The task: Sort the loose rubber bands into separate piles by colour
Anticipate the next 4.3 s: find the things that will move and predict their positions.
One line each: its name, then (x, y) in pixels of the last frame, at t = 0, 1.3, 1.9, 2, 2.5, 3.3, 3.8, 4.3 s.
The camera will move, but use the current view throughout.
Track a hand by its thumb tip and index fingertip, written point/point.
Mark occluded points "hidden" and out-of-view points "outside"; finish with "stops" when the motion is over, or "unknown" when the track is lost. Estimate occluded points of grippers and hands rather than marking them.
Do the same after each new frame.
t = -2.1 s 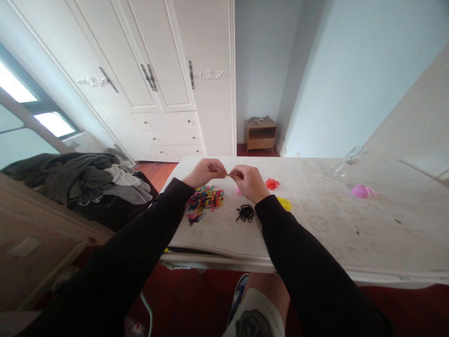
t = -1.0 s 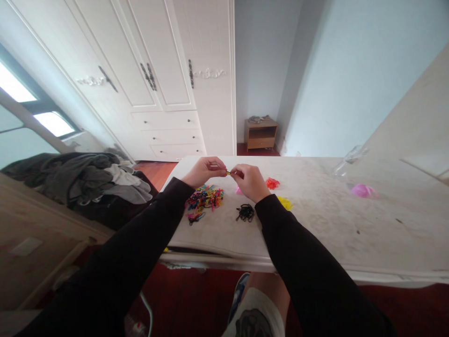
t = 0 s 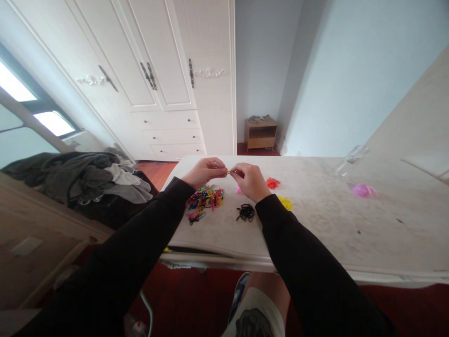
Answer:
red rubber band: (229, 171) (234, 171) (277, 162) (275, 170) (271, 176) hidden hidden hidden
yellow rubber band: (228, 171) (229, 174) (231, 178) (232, 178) (235, 180) (246, 188) (248, 190) (262, 181)
left hand: (227, 172)/(223, 169) (230, 176)/(225, 172) (232, 178)/(227, 175) (232, 178)/(227, 176) (236, 180)/(230, 177) (248, 188)/(242, 187) (249, 192)/(243, 189) (248, 204)/(245, 201)
right hand: (231, 173)/(229, 176) (235, 168)/(234, 171) (277, 157)/(278, 160) (276, 164)/(277, 166) (272, 174)/(273, 176) (247, 189)/(247, 189) (250, 188)/(250, 190) (261, 180)/(262, 182)

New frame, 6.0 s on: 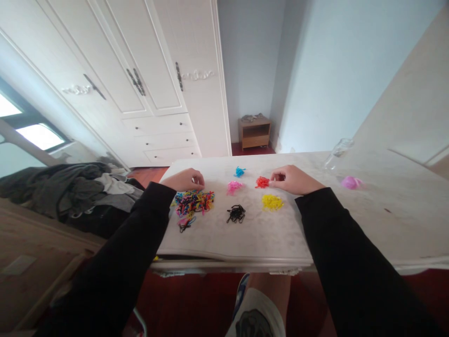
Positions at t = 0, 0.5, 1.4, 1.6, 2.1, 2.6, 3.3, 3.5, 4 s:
yellow rubber band: hidden hidden hidden (203, 186) (208, 177) (221, 183) (229, 183) stops
left hand: (204, 189)/(202, 188) (209, 181)/(206, 180) (203, 186)/(201, 186) (202, 189)/(200, 189) (209, 180)/(204, 180) (222, 187)/(222, 181) (232, 185)/(226, 183) (233, 186)/(229, 183) (231, 184)/(230, 182)

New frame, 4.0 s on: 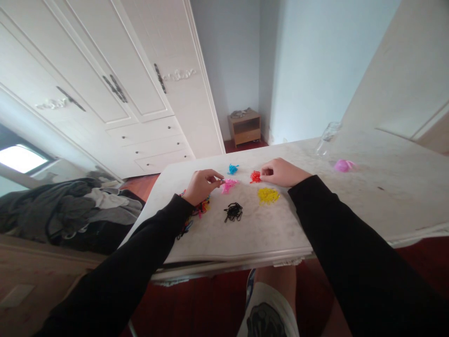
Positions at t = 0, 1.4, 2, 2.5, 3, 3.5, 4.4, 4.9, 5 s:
yellow rubber band: (223, 181) (225, 180) (224, 178) (224, 179) (223, 179) (223, 178) (228, 165) stops
left hand: (225, 182)/(224, 180) (228, 180)/(227, 182) (224, 179)/(225, 180) (224, 180)/(223, 182) (224, 180)/(223, 182) (223, 179)/(223, 181) (232, 166)/(231, 166) (234, 164)/(227, 166) (233, 165)/(225, 167)

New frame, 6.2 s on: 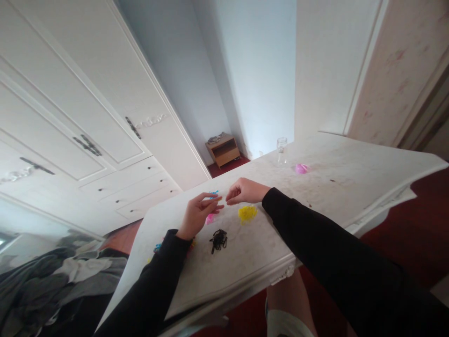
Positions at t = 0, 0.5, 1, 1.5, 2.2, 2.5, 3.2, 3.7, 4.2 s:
yellow rubber band: (222, 198) (224, 199) (247, 207) hidden hidden hidden hidden hidden hidden
left hand: (221, 202)/(217, 198) (224, 206)/(222, 199) (193, 206)/(191, 208) (193, 230)/(192, 228) (192, 224)/(189, 225) (192, 227)/(191, 226) (199, 228)/(197, 224) (201, 227)/(199, 228) (203, 228)/(201, 229)
right hand: (227, 205)/(227, 203) (225, 203)/(227, 203) (246, 206)/(251, 203) (239, 193)/(248, 193) (243, 191)/(249, 192) (244, 191)/(248, 193) (243, 192)/(249, 193) (243, 193)/(248, 194) (239, 195)/(245, 197)

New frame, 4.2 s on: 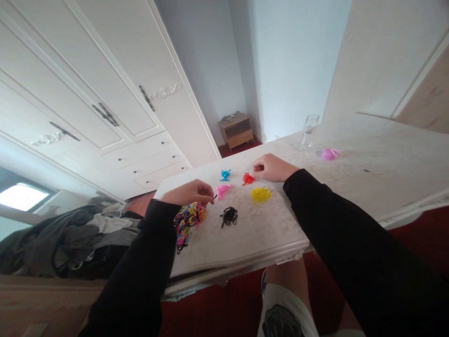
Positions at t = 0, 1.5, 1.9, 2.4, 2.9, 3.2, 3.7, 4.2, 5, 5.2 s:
black rubber band: (215, 198) (234, 189) (236, 174) (232, 176) (231, 181) (237, 169) (230, 182) (236, 172) (233, 176) (230, 186)
left hand: (214, 203)/(212, 204) (234, 192)/(232, 193) (231, 190)/(227, 192) (228, 187)/(225, 189) (231, 188)/(228, 190) (229, 188)/(225, 189) (231, 187)/(227, 189) (229, 189)/(226, 191) (230, 188)/(226, 190) (229, 194)/(226, 195)
right hand: (253, 175)/(260, 178) (235, 189)/(237, 189) (244, 165)/(247, 169) (239, 169)/(243, 172) (234, 179)/(238, 181) (248, 157)/(249, 161) (232, 181)/(234, 182) (247, 161)/(248, 165) (241, 168)/(244, 171) (241, 167)/(245, 170)

